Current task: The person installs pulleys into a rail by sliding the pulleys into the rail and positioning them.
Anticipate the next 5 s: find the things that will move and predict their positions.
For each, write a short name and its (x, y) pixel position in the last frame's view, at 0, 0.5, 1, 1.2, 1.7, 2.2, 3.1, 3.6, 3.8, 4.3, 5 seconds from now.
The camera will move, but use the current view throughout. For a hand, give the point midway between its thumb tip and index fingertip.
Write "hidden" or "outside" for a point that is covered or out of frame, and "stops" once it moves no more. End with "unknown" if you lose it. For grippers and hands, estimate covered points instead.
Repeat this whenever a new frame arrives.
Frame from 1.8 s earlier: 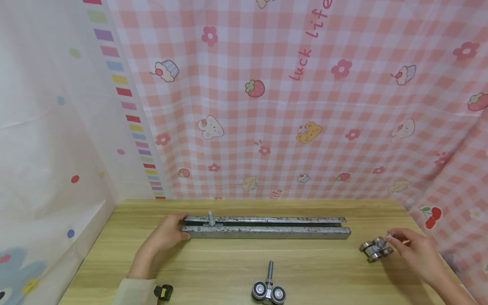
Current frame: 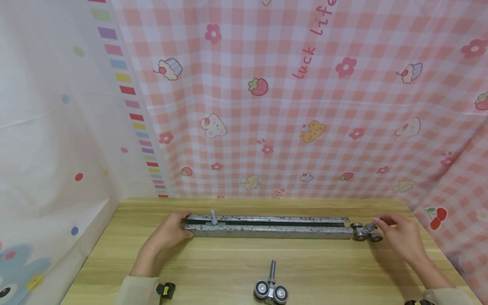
four-wheel metal pulley with bolt: (368, 231) (363, 229) (360, 229) (360, 228) (359, 227) (354, 227) (344, 225) (339, 224) (336, 224) (334, 224) (325, 224)
right hand: (368, 215) (363, 213) (360, 212) (359, 212) (358, 211) (352, 211) (342, 211) (336, 212) (334, 212) (331, 212) (322, 211)

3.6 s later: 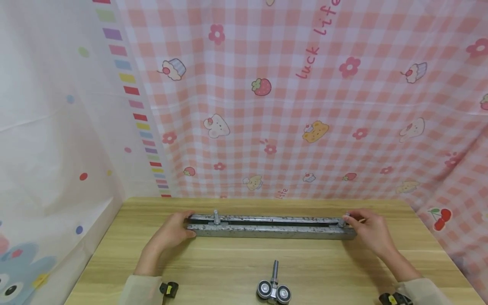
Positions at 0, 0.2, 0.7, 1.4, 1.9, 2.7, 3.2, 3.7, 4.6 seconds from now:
four-wheel metal pulley with bolt: (342, 225) (339, 224) (337, 225) (328, 224) (319, 224) (311, 223) (306, 223) (300, 223) (293, 223)
right hand: (339, 212) (337, 212) (334, 212) (325, 212) (316, 212) (308, 212) (302, 212) (297, 212) (289, 212)

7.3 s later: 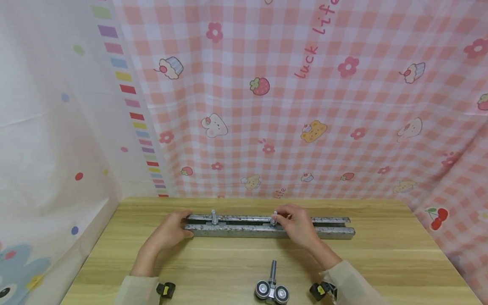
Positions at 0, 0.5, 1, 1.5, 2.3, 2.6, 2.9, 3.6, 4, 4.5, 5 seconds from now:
four-wheel metal pulley with bolt: (272, 289) (272, 289) (272, 289) (272, 289) (272, 289) (272, 289) (272, 289) (272, 290) (267, 284) (260, 280) (257, 283)
right hand: (270, 211) (266, 212) (266, 211) (280, 212) (275, 246) (272, 257) (270, 263) (271, 264) (273, 262) (270, 265) (261, 271)

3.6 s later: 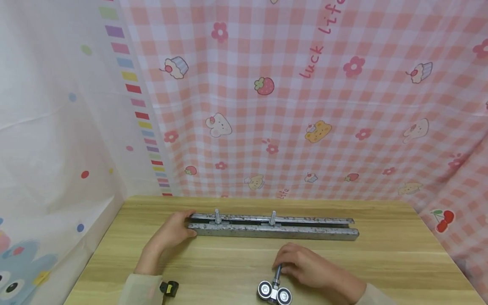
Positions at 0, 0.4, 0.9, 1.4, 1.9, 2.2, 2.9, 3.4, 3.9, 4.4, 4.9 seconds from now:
four-wheel metal pulley with bolt: (274, 290) (270, 284) (263, 280) (260, 283) (260, 285) (262, 283) (280, 276) (293, 271) (305, 267) (317, 263) (327, 261)
right hand: (274, 264) (276, 262) (273, 265) (264, 271) (258, 273) (262, 271) (281, 263) (292, 259) (305, 255) (316, 252) (328, 249)

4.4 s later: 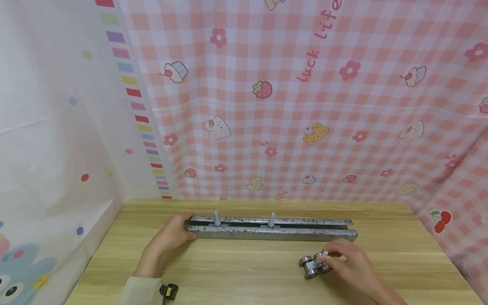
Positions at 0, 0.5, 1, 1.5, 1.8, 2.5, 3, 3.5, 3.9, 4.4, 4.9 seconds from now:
four-wheel metal pulley with bolt: (316, 264) (326, 262) (335, 261) (344, 258) (348, 257) (363, 251) (370, 246) (372, 241) (373, 236) (371, 233) (368, 232)
right hand: (315, 253) (326, 250) (335, 248) (345, 245) (350, 242) (364, 236) (371, 230) (373, 223) (374, 219) (373, 217) (368, 215)

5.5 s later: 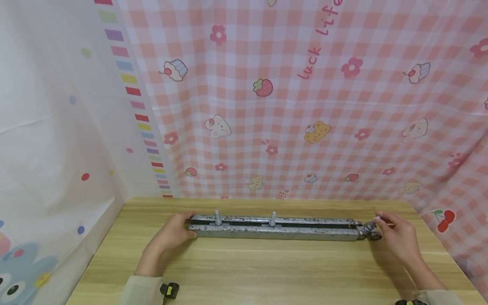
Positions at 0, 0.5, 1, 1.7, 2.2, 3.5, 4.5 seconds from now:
four-wheel metal pulley with bolt: (368, 230) (363, 230) (360, 230) (359, 229) (356, 227) (343, 225) (330, 225)
right hand: (368, 213) (362, 213) (358, 214) (356, 213) (353, 213) (338, 213) (325, 213)

